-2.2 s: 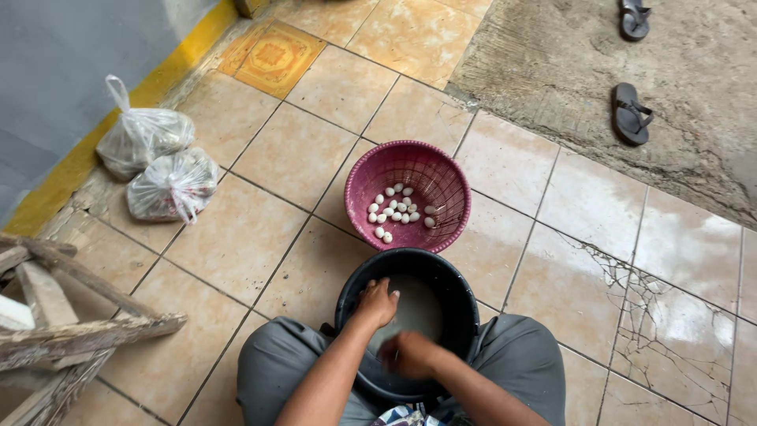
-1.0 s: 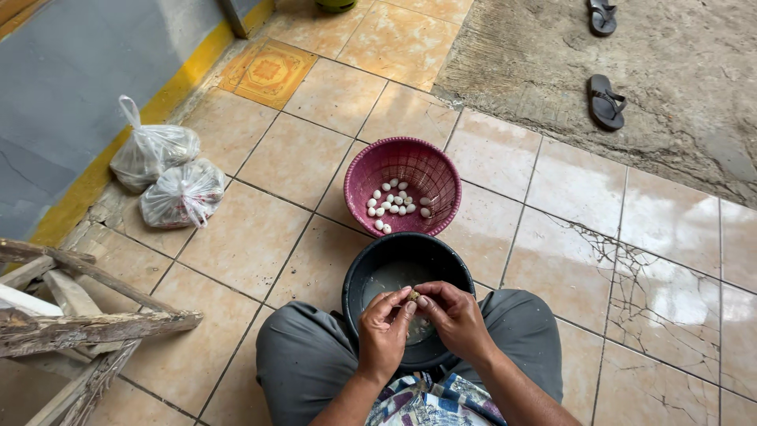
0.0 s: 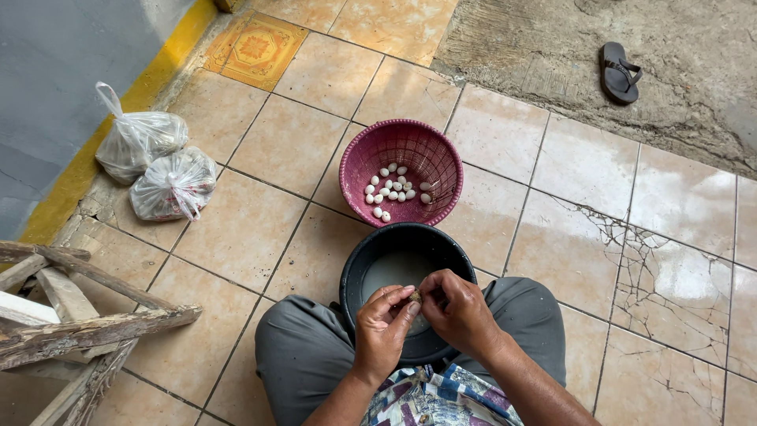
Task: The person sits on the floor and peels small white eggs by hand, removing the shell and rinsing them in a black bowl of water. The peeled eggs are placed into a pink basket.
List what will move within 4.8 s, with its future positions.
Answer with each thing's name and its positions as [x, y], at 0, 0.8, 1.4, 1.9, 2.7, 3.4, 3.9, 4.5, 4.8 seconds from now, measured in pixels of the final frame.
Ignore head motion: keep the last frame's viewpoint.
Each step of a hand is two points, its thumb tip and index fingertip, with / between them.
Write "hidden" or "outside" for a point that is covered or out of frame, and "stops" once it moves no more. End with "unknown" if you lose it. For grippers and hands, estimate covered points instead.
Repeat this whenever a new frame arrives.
small quail egg: [415, 296] [413, 303] [414, 307] [416, 313] [413, 316] [405, 310] [419, 309] [407, 316] [407, 325]
left hand: [416, 307]/[416, 292] [413, 316]/[412, 298] [408, 311]/[414, 297] [406, 316]/[416, 300] [416, 322]/[414, 309] [397, 314]/[403, 298] [417, 317]/[415, 302] [396, 319]/[403, 306] [400, 324]/[405, 315]
right hand: [425, 296]/[427, 290] [421, 306]/[420, 296] [425, 309]/[421, 300] [429, 310]/[430, 307] [423, 315]/[420, 304] [428, 297]/[427, 289] [430, 305]/[425, 298] [428, 306]/[424, 300] [415, 318]/[408, 310]

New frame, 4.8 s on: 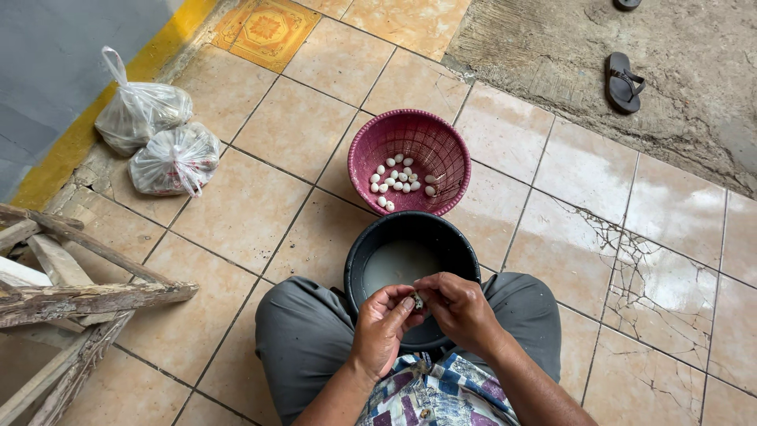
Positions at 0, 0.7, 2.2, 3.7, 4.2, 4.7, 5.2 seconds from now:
small quail egg: [416, 301] [429, 303] [429, 291] [422, 298] [414, 293] [407, 296] [423, 288]
left hand: [408, 299]/[414, 291] [427, 306]/[430, 294] [424, 292]/[422, 282] [426, 305]/[427, 289] [405, 292]/[414, 281] [402, 288]/[406, 277] [410, 292]/[418, 278]
right hand: [425, 294]/[419, 286] [443, 306]/[443, 294] [442, 282]/[440, 274] [431, 297]/[428, 288] [452, 279]/[444, 271] [433, 294]/[431, 289] [452, 289]/[450, 283]

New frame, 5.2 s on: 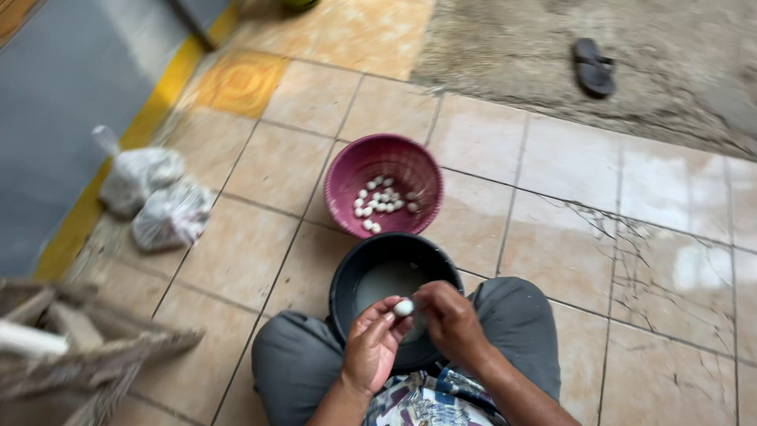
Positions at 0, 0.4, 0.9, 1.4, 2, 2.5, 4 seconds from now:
small quail egg: [403, 308] [378, 341] [390, 319] [402, 298] [413, 293] [416, 298] [402, 219]
left hand: [387, 315]/[394, 300] [354, 297]/[359, 286] [352, 295]/[352, 286] [383, 316]/[386, 302] [405, 296]/[410, 286] [405, 302]/[407, 300] [378, 305]/[374, 291]
right hand: [425, 306]/[421, 301] [421, 280]/[419, 271] [387, 345]/[388, 340] [412, 295]/[400, 290] [412, 301]/[413, 290] [415, 301]/[417, 293] [378, 353]/[375, 348]

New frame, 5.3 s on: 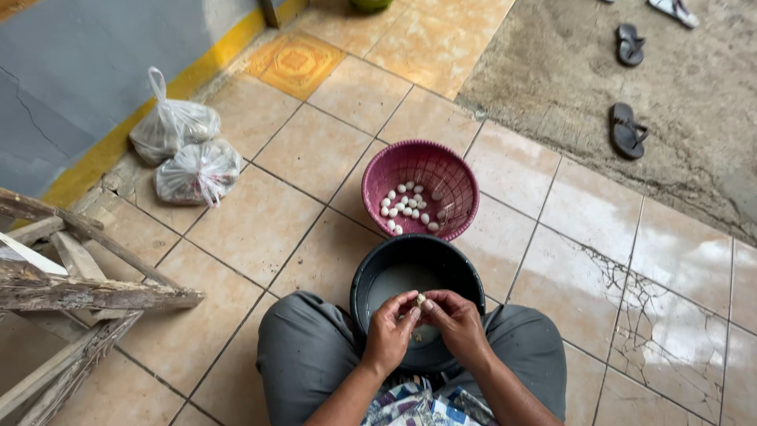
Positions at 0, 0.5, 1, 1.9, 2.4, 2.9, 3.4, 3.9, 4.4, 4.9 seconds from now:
small quail egg: [421, 301] [423, 312] [423, 315] [431, 326] [423, 318] [433, 324] [428, 322] [418, 319] [425, 327] [424, 323]
left hand: [417, 310]/[418, 295] [423, 323]/[421, 306] [414, 318]/[425, 305] [421, 328]/[432, 317] [421, 329]/[422, 311] [433, 336]/[431, 321] [429, 334]/[426, 318] [408, 321]/[418, 308] [412, 323]/[419, 317] [425, 331]/[427, 313]
right hand: [426, 301]/[418, 298] [431, 312]/[434, 303] [448, 297]/[448, 287] [443, 324]/[442, 319] [436, 316]/[431, 310] [440, 314]/[439, 308] [434, 319]/[435, 307] [443, 312]/[442, 307] [434, 318]/[430, 311] [435, 315]/[434, 309]

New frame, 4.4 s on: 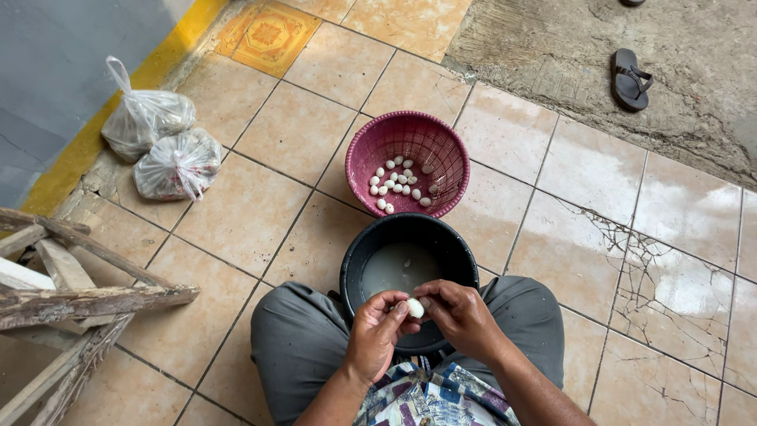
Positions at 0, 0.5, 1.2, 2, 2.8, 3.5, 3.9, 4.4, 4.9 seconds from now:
small quail egg: [415, 308] [415, 303] [398, 286] [414, 292] [425, 297] [401, 290] [409, 285] [419, 279] [429, 273]
left hand: [402, 304]/[409, 297] [415, 312]/[417, 293] [390, 290]/[395, 277] [416, 294]/[419, 279] [427, 299]/[426, 279] [402, 292]/[393, 267] [395, 271]/[391, 257] [411, 287]/[409, 261] [398, 275]/[399, 266]
right hand: [422, 298]/[418, 292] [425, 295]/[424, 288] [407, 291]/[406, 282] [430, 292]/[431, 286] [447, 285]/[448, 280] [392, 292]/[387, 274] [397, 272]/[398, 265] [405, 264]/[396, 263] [426, 253]/[416, 265]

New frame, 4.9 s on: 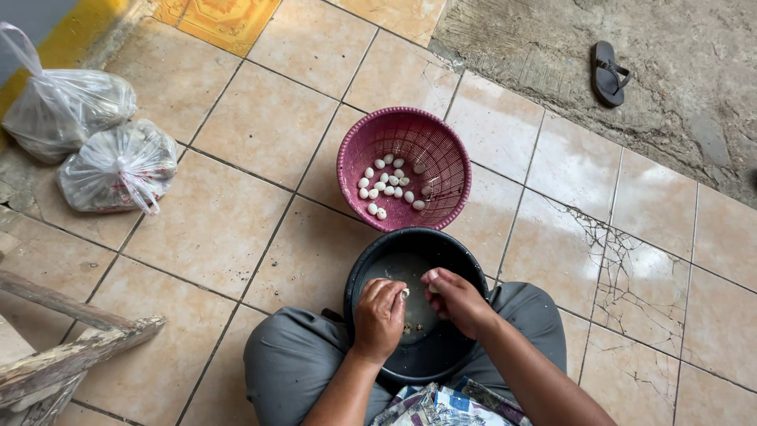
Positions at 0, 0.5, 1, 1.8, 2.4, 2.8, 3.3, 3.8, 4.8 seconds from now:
small quail egg: hidden hidden hidden [422, 297] [431, 321] [433, 323] [430, 332] [433, 339] [428, 332]
left hand: [402, 294]/[403, 284] [370, 297]/[376, 281] [365, 292]/[370, 279] [417, 307]/[414, 289] [433, 331]/[429, 313] [425, 329]/[433, 309] [419, 330]/[423, 317] [428, 338]/[429, 325] [420, 335]/[419, 325]
right hand: [430, 267]/[418, 278] [411, 258]/[409, 250] [407, 344]/[405, 338] [431, 296]/[425, 295] [441, 321]/[444, 313] [447, 321]/[449, 318] [448, 337]/[449, 328] [445, 331]/[446, 327] [443, 338]/[443, 328]

